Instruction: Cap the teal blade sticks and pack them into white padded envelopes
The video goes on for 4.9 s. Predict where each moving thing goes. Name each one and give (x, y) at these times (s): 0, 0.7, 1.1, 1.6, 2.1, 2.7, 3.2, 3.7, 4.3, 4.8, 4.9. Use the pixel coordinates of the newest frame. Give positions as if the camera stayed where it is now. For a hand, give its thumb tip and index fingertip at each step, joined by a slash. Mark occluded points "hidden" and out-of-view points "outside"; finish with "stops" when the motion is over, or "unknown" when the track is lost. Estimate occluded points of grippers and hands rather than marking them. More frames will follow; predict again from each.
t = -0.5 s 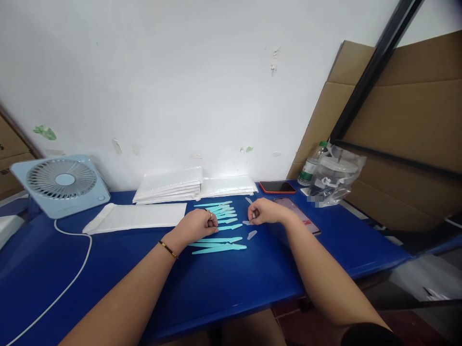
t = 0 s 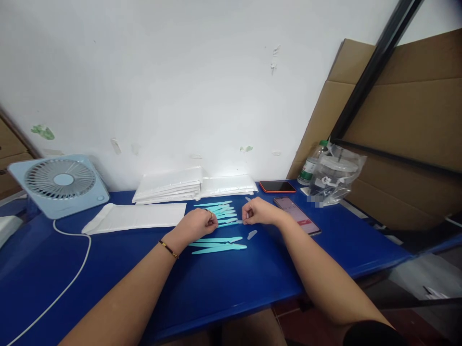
teal blade stick: (219, 239) (221, 235) (218, 227) hidden hidden hidden hidden hidden hidden hidden hidden
teal blade stick: (212, 245) (212, 245) (212, 245) (223, 245) (218, 218) (216, 213) (217, 211) hidden hidden hidden hidden
teal blade stick: (219, 249) (219, 249) (219, 249) (219, 249) (219, 249) (219, 249) (219, 249) (218, 244) (215, 213) (217, 218) (219, 219)
clear plastic blade cap: (252, 235) (246, 232) (231, 226) hidden hidden hidden hidden hidden hidden hidden hidden
clear plastic blade cap: hidden hidden hidden (252, 210) (243, 206) (236, 206) (233, 205) hidden hidden hidden hidden
clear plastic blade cap: (248, 199) (248, 199) (248, 199) (248, 199) hidden hidden hidden (249, 198) (236, 204) (229, 214) (228, 215)
left hand: (215, 226)/(214, 230) (219, 237)/(216, 236) (215, 227)/(215, 229) (224, 253)/(221, 247) (218, 219)/(215, 224) (215, 215)/(211, 219) (216, 214)/(213, 218) (221, 240)/(217, 232) (214, 216)/(211, 218) (218, 216)/(215, 218) (219, 217)/(216, 218)
right hand: (247, 224)/(245, 224) (252, 236)/(249, 232) (236, 227)/(234, 225) (254, 213)/(253, 211) (245, 207)/(244, 204) (241, 206)/(239, 203) (235, 203)/(237, 207) (250, 197)/(252, 197) (240, 206)/(237, 205) (229, 215)/(228, 215) (227, 216)/(227, 216)

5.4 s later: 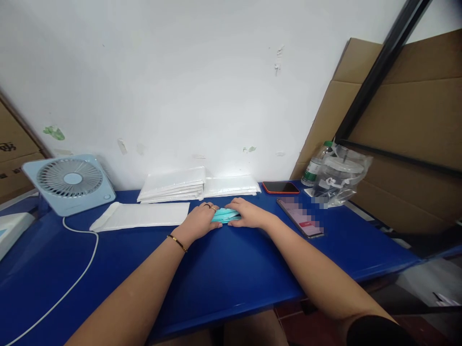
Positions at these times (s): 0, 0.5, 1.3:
left hand: (222, 224)/(221, 211) (227, 216)/(225, 213) (224, 221)/(221, 214)

